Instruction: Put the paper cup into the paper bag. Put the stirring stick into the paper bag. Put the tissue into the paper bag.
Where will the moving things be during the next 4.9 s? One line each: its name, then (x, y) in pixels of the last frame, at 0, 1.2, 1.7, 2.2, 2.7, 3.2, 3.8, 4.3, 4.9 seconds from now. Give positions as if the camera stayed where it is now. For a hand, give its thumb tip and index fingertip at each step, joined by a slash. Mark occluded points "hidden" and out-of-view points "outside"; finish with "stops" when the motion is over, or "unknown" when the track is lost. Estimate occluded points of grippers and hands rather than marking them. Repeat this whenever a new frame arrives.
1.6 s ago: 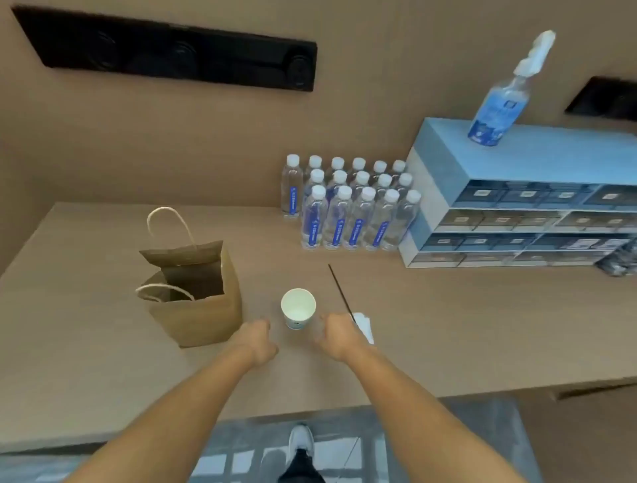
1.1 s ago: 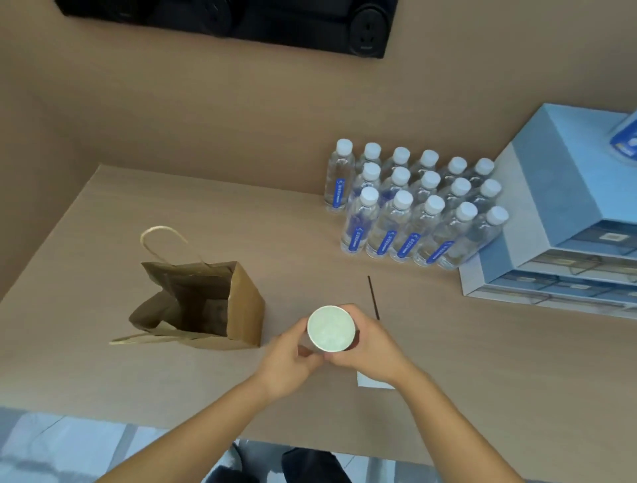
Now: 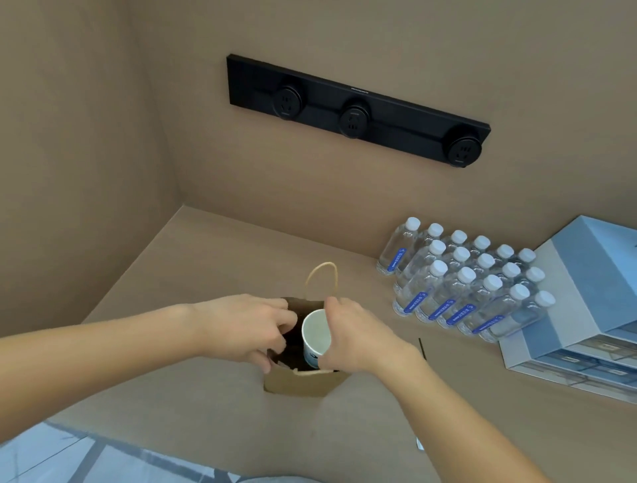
white paper cup: (317, 337) (294, 360) stops
thin dark stirring stick: (422, 350) (422, 350) (428, 366) (423, 351) (385, 301) (332, 328) (312, 368) (312, 368) hidden
white folded tissue: (420, 444) (420, 444) (420, 444) (420, 444) (420, 444) (420, 444) (420, 444) (412, 433) (330, 325)
left hand: (273, 364)/(276, 351) (233, 320)/(235, 327) (253, 371)/(233, 348) stops
right hand: (323, 361)/(331, 326) (408, 326)/(402, 320) (431, 395)/(436, 396) (415, 380)/(417, 384) (355, 315)/(353, 314) (344, 314)/(341, 313) (428, 380)/(425, 366) (413, 442)/(420, 431) (354, 333)/(363, 350)

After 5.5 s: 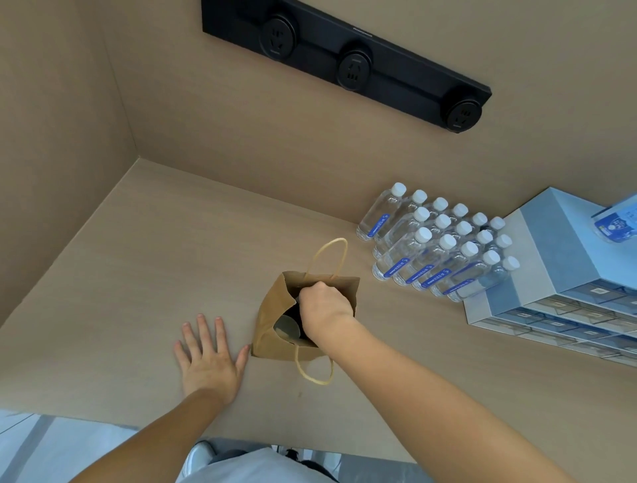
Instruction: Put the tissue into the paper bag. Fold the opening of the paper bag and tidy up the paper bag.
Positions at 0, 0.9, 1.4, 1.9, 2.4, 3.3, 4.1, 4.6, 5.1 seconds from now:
brown paper bag: (302, 317) (303, 332) (300, 333) (301, 333) (304, 330) (302, 314) (305, 300) (329, 206) (321, 205)
left hand: (242, 342)/(211, 317) (274, 338)/(298, 316) (268, 331)/(297, 320) (266, 329)/(285, 324) (259, 315)/(289, 315) (285, 309)/(287, 302) (283, 283)/(283, 281) (309, 182)/(313, 183) (309, 181)/(301, 180)
right hand: (314, 312)/(308, 312) (325, 347)/(327, 326) (319, 340)/(320, 333) (327, 329)/(321, 319) (338, 322)/(346, 312) (321, 319)/(329, 323) (327, 295)/(337, 301) (353, 209)/(360, 211) (354, 200)/(347, 200)

